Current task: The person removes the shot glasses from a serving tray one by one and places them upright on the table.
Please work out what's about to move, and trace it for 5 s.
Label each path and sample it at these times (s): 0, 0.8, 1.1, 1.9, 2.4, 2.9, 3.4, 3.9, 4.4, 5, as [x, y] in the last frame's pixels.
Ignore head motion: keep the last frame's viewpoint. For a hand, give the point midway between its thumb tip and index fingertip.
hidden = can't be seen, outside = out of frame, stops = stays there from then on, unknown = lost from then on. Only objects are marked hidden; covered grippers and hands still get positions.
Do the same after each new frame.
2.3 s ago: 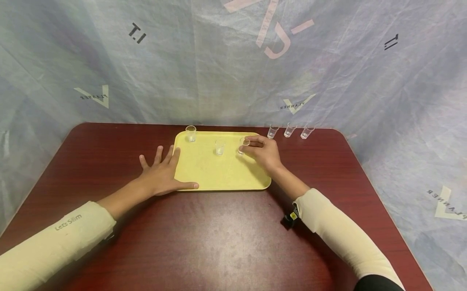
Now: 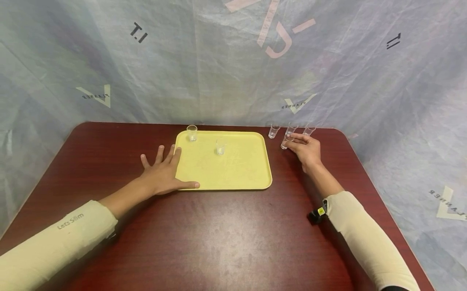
right hand: [288, 139] [289, 142] [291, 145] [282, 151] [266, 150] [251, 150] [241, 150] [232, 148] [225, 144] [219, 146]

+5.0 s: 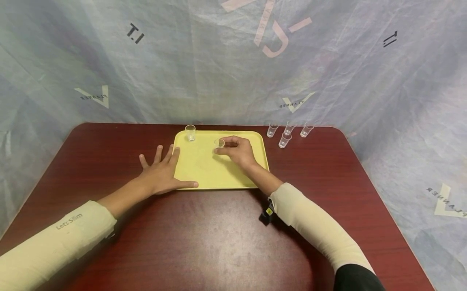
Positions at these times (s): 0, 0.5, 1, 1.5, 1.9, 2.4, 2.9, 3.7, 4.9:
clear shot glass: [219, 147] [221, 151] [226, 156] [236, 156] [245, 156] [256, 155] [270, 152] [294, 150] [303, 141]
right hand: [217, 146] [219, 151] [223, 154] [235, 155] [244, 153] [255, 152] [270, 150] [295, 146] [304, 138]

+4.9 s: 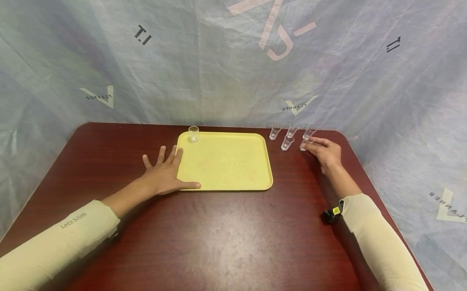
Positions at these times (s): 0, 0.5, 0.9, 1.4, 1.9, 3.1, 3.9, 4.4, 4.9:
right hand: [306, 141] [309, 148] [307, 153] [293, 154] [279, 151] [243, 146] [222, 139] [209, 137] [198, 133]

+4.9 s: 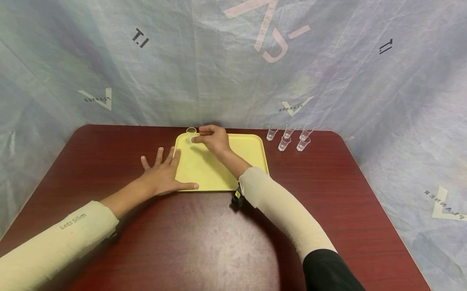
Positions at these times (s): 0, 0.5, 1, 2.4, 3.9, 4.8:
clear shot glass: [191, 135] [192, 135] [196, 137] [243, 143] [311, 152] [318, 146]
right hand: [195, 135] [190, 134] [195, 135] [242, 141] [315, 148] [321, 142]

